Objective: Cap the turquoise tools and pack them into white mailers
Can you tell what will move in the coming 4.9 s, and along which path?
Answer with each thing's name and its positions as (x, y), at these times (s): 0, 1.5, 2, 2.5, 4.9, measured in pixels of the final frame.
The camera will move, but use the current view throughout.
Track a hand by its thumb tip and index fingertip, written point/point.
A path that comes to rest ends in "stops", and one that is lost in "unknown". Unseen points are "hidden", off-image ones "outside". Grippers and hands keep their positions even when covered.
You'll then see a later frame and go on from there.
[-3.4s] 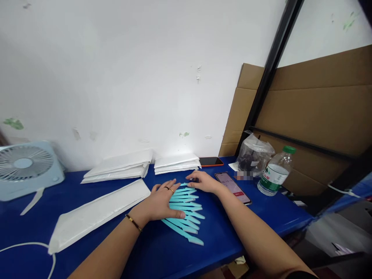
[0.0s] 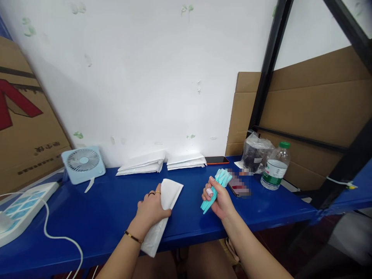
bunch of turquoise tools: (216, 190) (225, 182) (201, 160) hidden hidden
white padded mailer: (162, 215) (171, 195) (183, 181) (169, 183) (192, 157)
left hand: (169, 211)/(161, 186) (179, 194)/(184, 174) (186, 185)/(180, 166) (174, 175)/(171, 163) unknown
right hand: (211, 177)/(210, 187) (216, 174)/(215, 179) (191, 158)/(185, 160) (177, 175)/(167, 159) (204, 149)/(204, 150)

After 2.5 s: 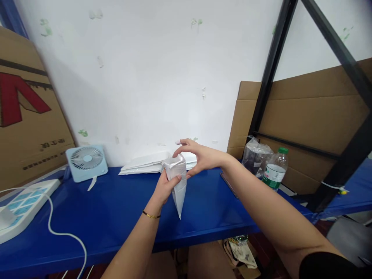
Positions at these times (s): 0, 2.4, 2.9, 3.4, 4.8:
white padded mailer: (177, 182) (193, 159) (186, 156) stops
white padded mailer: (144, 160) (144, 160) (144, 160) (147, 150) (146, 168)
right hand: (186, 174)/(177, 158) (206, 152)/(206, 153) (172, 161)/(169, 151) (158, 139)/(154, 137) (199, 175)/(199, 181)

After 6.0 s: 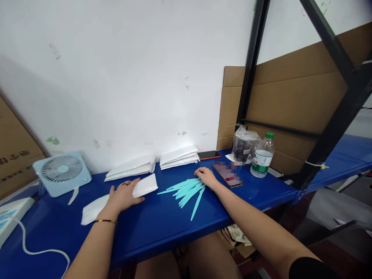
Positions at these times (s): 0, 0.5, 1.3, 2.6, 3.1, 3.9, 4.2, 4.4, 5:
turquoise tool: hidden hidden hidden (182, 185) (180, 175) (179, 176) hidden hidden hidden
left hand: (143, 195)/(140, 178) (176, 182)/(174, 182) (182, 179)/(181, 182) (174, 186)/(173, 187) (174, 178)/(173, 180) (174, 180)/(173, 180) (182, 188)/(179, 188) (178, 183)/(176, 184) (185, 187)/(182, 188)
right hand: (197, 171)/(195, 175) (189, 181)/(189, 179) (198, 177)/(198, 175) (190, 179)/(190, 178) (190, 174)/(191, 175) (195, 174)/(197, 172) (197, 184)/(198, 182) (193, 179)/(195, 178) (196, 186)/(197, 183)

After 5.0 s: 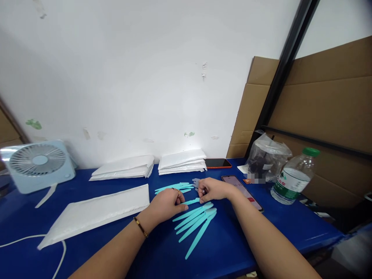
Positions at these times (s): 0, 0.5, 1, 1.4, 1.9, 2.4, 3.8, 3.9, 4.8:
bunch of turquoise tools: (195, 220) (195, 220) (195, 220) (195, 220) (195, 220) (195, 220) (195, 220) (195, 220) (187, 207)
turquoise tool: (191, 213) (191, 213) (184, 190) hidden hidden hidden hidden hidden hidden
turquoise tool: (192, 219) (192, 219) (192, 219) (192, 209) hidden hidden hidden hidden hidden
turquoise tool: (194, 222) (194, 222) (194, 222) (194, 222) (194, 222) (188, 197) hidden hidden hidden
turquoise tool: (200, 234) (200, 234) (200, 234) (200, 234) (200, 234) (200, 234) (199, 214) (196, 210) hidden
left hand: (186, 205)/(182, 205) (182, 200)/(178, 200) (177, 194)/(175, 195) (186, 212)/(184, 212) (188, 211)/(182, 208) (176, 197)/(176, 200) (193, 218)/(190, 221) (187, 211)/(185, 214) (193, 211)/(189, 191)
right hand: (201, 205)/(202, 200) (208, 205)/(207, 200) (201, 190)/(203, 188) (207, 211)/(205, 205) (205, 191)/(205, 190) (202, 196)/(203, 196) (213, 214)/(209, 207) (210, 207)/(207, 204) (200, 179)/(196, 180)

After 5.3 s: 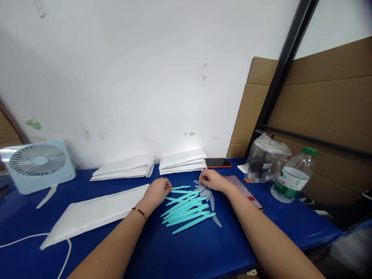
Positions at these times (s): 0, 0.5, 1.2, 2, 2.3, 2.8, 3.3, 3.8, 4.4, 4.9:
turquoise tool: (183, 192) (183, 192) (183, 192) (183, 185) (184, 185) (184, 186) hidden hidden hidden hidden
clear plastic cap: hidden hidden hidden hidden hidden (197, 190) (195, 182) (194, 182) (193, 185) hidden
left hand: (170, 188)/(171, 190) (172, 187)/(170, 189) (174, 186)/(173, 185) (172, 186)/(171, 188) (173, 187)/(172, 188) (178, 194)/(176, 190) (172, 189)/(171, 191) (170, 185)/(168, 187) (172, 186)/(171, 184) (172, 190)/(169, 191)
right hand: (202, 181)/(200, 183) (197, 182)/(196, 184) (194, 183)/(192, 184) (203, 182)/(200, 182) (200, 184)/(196, 184) (197, 185)/(197, 185) (197, 184)/(198, 181) (196, 184)/(197, 184) (194, 186)/(194, 184) (199, 186)/(201, 185)

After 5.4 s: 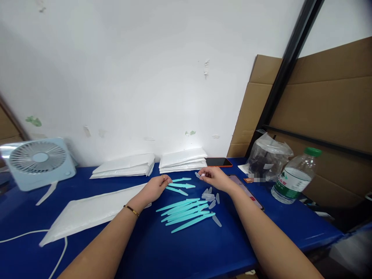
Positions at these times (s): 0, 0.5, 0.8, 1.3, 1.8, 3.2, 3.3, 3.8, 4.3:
turquoise tool: (176, 205) (176, 205) (176, 205) (180, 202) (184, 190) hidden hidden hidden hidden
turquoise tool: hidden hidden hidden hidden hidden hidden hidden (187, 208) (188, 200)
clear plastic cap: (198, 176) (193, 179) (190, 180) hidden hidden hidden hidden hidden hidden
clear plastic cap: hidden hidden hidden (203, 193) (197, 189) hidden hidden hidden hidden
left hand: (171, 179)/(170, 185) (169, 175)/(169, 182) (171, 178)/(170, 183) (178, 202)/(175, 204) (177, 193)/(173, 195) (176, 192)/(176, 195) (177, 192)/(176, 195) (184, 206)/(181, 202) (180, 203)/(177, 206)
right hand: (201, 178)/(200, 178) (201, 178)/(196, 179) (196, 181)/(192, 183) (206, 193)/(204, 191) (200, 193)/(200, 190) (199, 193)/(199, 191) (198, 193)/(198, 191) (209, 200)/(208, 196) (209, 196)/(207, 194)

